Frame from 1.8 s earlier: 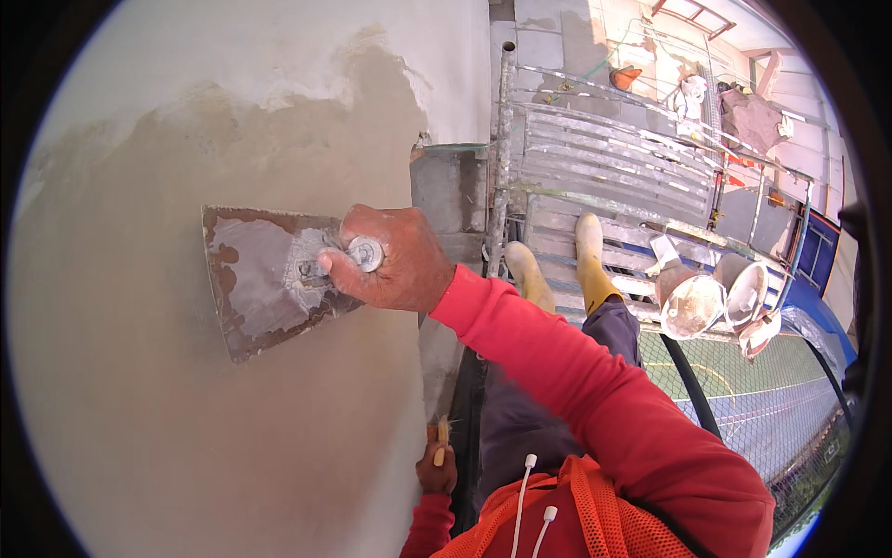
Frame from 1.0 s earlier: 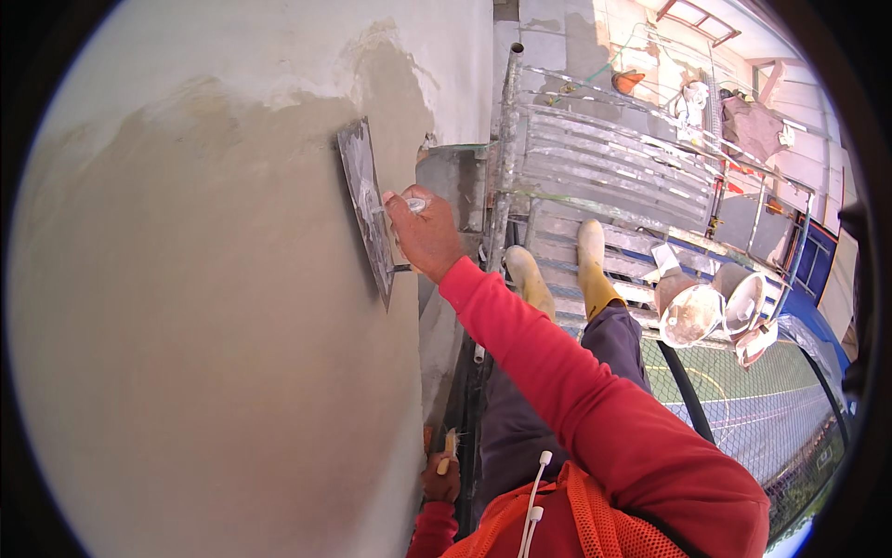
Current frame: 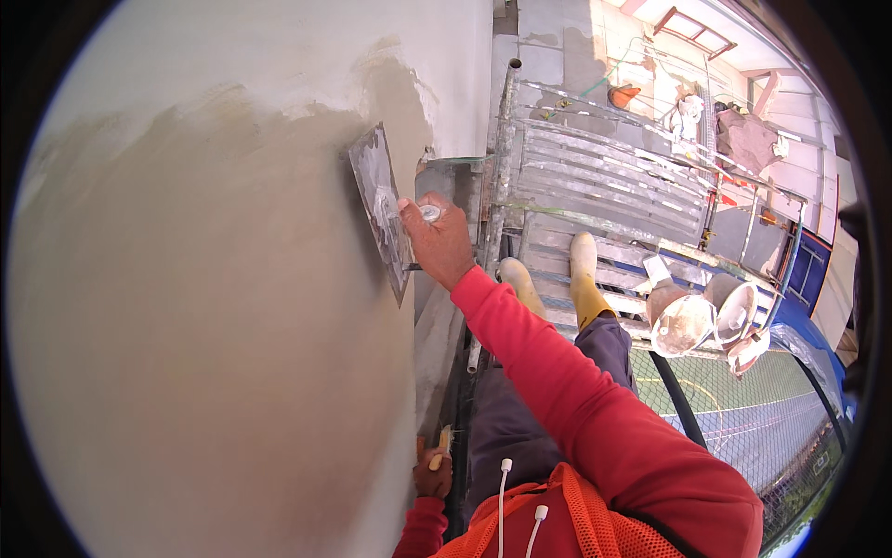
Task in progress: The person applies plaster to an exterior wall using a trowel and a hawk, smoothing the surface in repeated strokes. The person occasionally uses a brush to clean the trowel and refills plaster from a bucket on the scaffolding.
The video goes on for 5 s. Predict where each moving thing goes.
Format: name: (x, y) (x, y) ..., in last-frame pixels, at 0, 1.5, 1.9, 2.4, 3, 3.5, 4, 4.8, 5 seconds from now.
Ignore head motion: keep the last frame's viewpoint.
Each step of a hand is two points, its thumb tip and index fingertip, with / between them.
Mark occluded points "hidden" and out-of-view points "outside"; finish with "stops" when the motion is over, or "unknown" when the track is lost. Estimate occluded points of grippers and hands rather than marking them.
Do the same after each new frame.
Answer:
rectangular steel plastering trowel: (383, 212) (360, 230) (286, 394) (338, 252) (333, 217) (361, 202) (263, 367) (330, 420) (459, 295)
wooden-handled paintbrush: (445, 445) (450, 447) (446, 444) (454, 450) (453, 448) (451, 446) (456, 444) (452, 438) (443, 418)
left hand: (445, 456)/(443, 453) (452, 457)/(451, 454) (449, 453)/(448, 449) (456, 458)/(453, 454) (455, 457)/(454, 454) (453, 456)/(451, 453) (457, 452)/(455, 449) (455, 445)/(453, 442) (458, 436)/(450, 428)
right hand: (390, 206)/(405, 225) (376, 222)/(391, 240) (324, 362)/(350, 344) (363, 240)/(382, 233) (355, 207)/(373, 223) (375, 198)/(391, 216) (301, 331)/(332, 322) (362, 393)/(386, 375) (467, 282)/(482, 300)

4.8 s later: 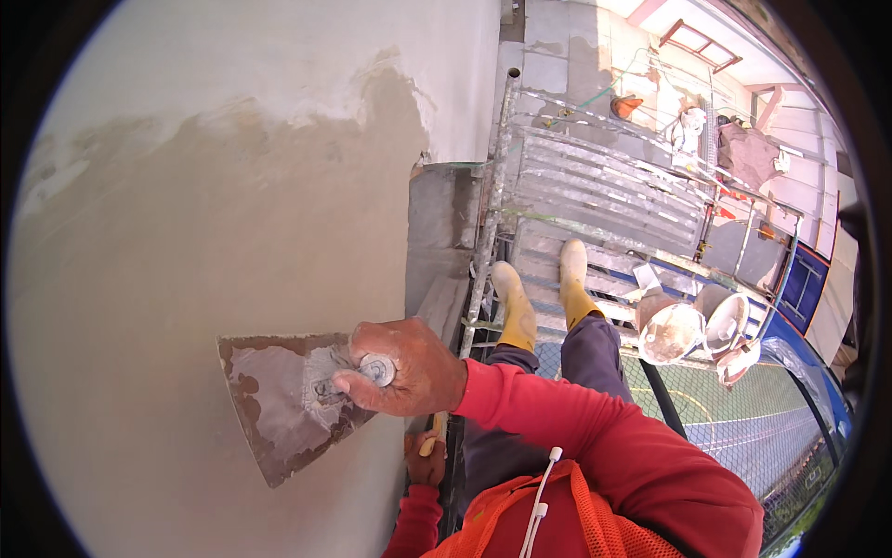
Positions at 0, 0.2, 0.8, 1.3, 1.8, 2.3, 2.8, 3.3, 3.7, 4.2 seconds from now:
rectangular steel plastering trowel: (316, 395) (444, 291) (497, 293) (482, 278) (344, 209) (217, 421) (327, 208) (355, 200) (183, 285) (342, 382)
wooden-handled paintbrush: (436, 432) (426, 410) (448, 303) (192, 401) (411, 457) (422, 475) (434, 479) (432, 476) (424, 468) (421, 456)
left hand: (440, 439)/(437, 436) (440, 427)/(433, 420) (460, 316)/(453, 307) (254, 431)/(209, 414) (423, 467)/(416, 463) (429, 481)/(423, 480) (439, 485)/(433, 483) (437, 482)/(432, 480) (428, 476)/(425, 474) (424, 464)/(421, 461)
right hand: (346, 371)/(370, 358) (451, 279)/(465, 297) (515, 268)/(521, 289) (493, 259)/(498, 277) (352, 190)/(366, 209) (255, 403)/(284, 374) (349, 214)/(369, 224) (369, 188)/(379, 208) (221, 289)/(251, 276) (363, 375)/(389, 370)

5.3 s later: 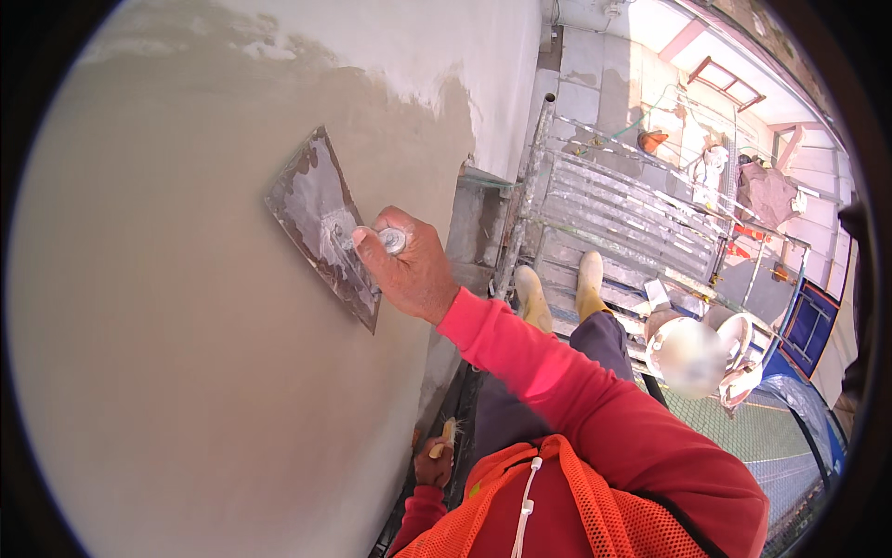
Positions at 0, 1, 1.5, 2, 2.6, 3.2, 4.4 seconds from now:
rectangular steel plastering trowel: (332, 233) (571, 313) (558, 282) (541, 312) (572, 299) (447, 220) (383, 218)
wooden-handled paintbrush: (446, 437) (543, 306) (484, 387) (522, 334) (512, 294) (460, 433) (458, 428)
left hand: (449, 444)/(447, 442) (548, 334)/(544, 318) (488, 394)/(481, 391) (533, 361)/(529, 345) (519, 310)/(513, 301) (462, 439)/(461, 435) (461, 435)/(459, 430)
right hand: (355, 236)/(375, 250) (581, 275)/(574, 302) (571, 255)/(547, 266) (544, 283)/(520, 300) (582, 273)/(561, 282) (461, 208)/(462, 219) (398, 212)/(408, 234)

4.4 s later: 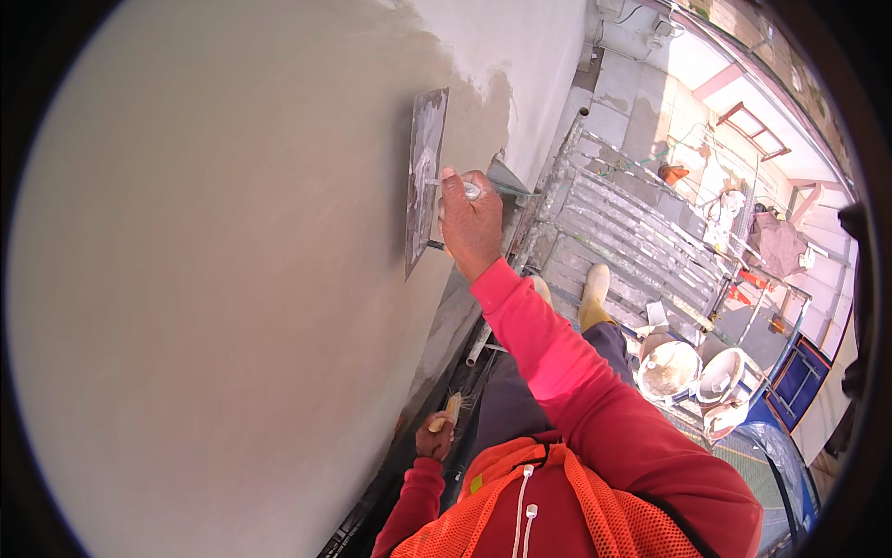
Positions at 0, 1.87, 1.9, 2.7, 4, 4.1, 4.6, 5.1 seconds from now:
rectangular steel plastering trowel: (425, 179) (403, 208) (397, 196) (480, 266) hidden hidden (680, 247) (684, 345)
wooden-handled paintbrush: (449, 412) (423, 380) (424, 383) (438, 360) (502, 298) (510, 294) (535, 279) (489, 330)
left hand: (450, 419)/(450, 415) (427, 392)/(425, 386) (428, 394)/(425, 389) (442, 375)/(438, 367) (519, 312)/(509, 302) (525, 307)/(516, 300) (547, 304)/(531, 287) (493, 341)/(484, 333)
right hand: (441, 175)/(445, 198) (410, 223)/(430, 241) (405, 208)/(423, 228) (484, 277)/(509, 271) (661, 244)/(671, 232) (666, 249)/(676, 236) (682, 255)/(694, 243) (689, 338)/(699, 336)

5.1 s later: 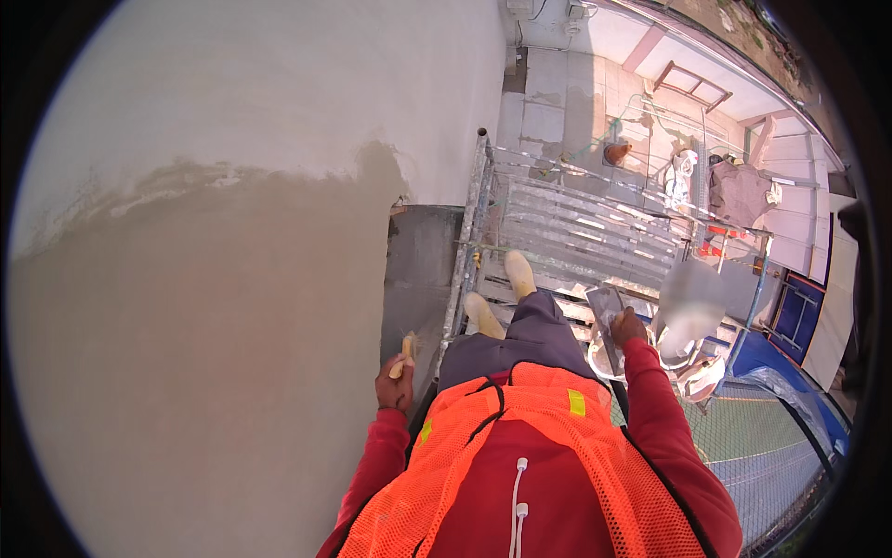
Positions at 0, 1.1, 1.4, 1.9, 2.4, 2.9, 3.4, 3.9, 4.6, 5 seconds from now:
rectangular steel plastering trowel: (609, 326) (497, 300) (493, 305) (479, 253) (403, 220) (368, 185) (391, 196) (400, 198) (471, 209) (439, 203)
wooden-handled paintbrush: (406, 353) (436, 207) (408, 175) (410, 235) (472, 360) (468, 358) (465, 351) (468, 355) (414, 203) (397, 184)
left hand: (409, 361)/(404, 356) (439, 214)/(435, 209) (414, 176)/(407, 175) (416, 259)/(411, 244) (476, 357)/(474, 345) (470, 355)/(468, 345) (469, 354)/(467, 341) (471, 357)/(469, 347) (421, 211)/(418, 207) (403, 194)/(392, 189)
right hand: (611, 319)/(624, 314) (502, 299)/(506, 304) (497, 304)/(500, 308) (485, 257)/(486, 260) (407, 214)/(411, 225) (385, 190)/(390, 199) (400, 196)/(403, 209) (401, 195)/(406, 206) (475, 207)/(479, 219) (443, 202)/(449, 213)

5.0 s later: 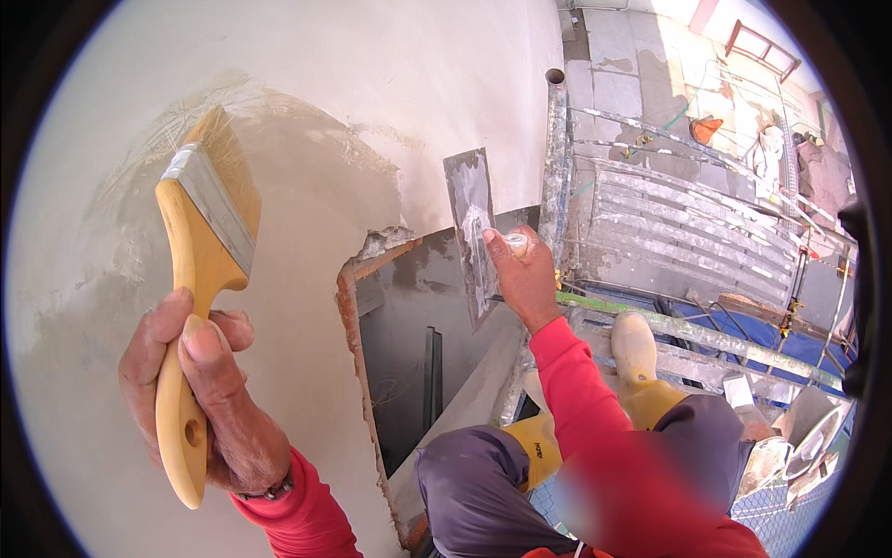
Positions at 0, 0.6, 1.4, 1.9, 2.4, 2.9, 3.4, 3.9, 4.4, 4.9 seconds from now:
rectangular steel plastering trowel: (475, 234) (355, 220) (331, 278) (390, 200) (407, 203) (380, 233) (251, 275) (228, 246) (221, 278) (342, 164)
wooden-handled paintbrush: (199, 279) (426, 383) (437, 356) (435, 354) (435, 360) (431, 362) (430, 373) (434, 351) (436, 343) (439, 342)
left hand: (214, 328)/(199, 298) (432, 403)/(425, 397) (446, 367)/(439, 360) (446, 365)/(439, 361) (445, 369)/(439, 363) (437, 372)/(435, 363) (440, 364)/(435, 357) (445, 359)/(437, 355) (448, 353)/(439, 346) (450, 351)/(442, 346)
right hand: (484, 232)/(499, 256) (368, 211)/(391, 228) (359, 278)/(381, 263) (399, 202)/(423, 208) (418, 199)/(439, 206) (389, 226)/(405, 246) (283, 273)/(320, 262) (260, 252)/(296, 240) (251, 279)/(278, 240) (349, 158)/(384, 166)

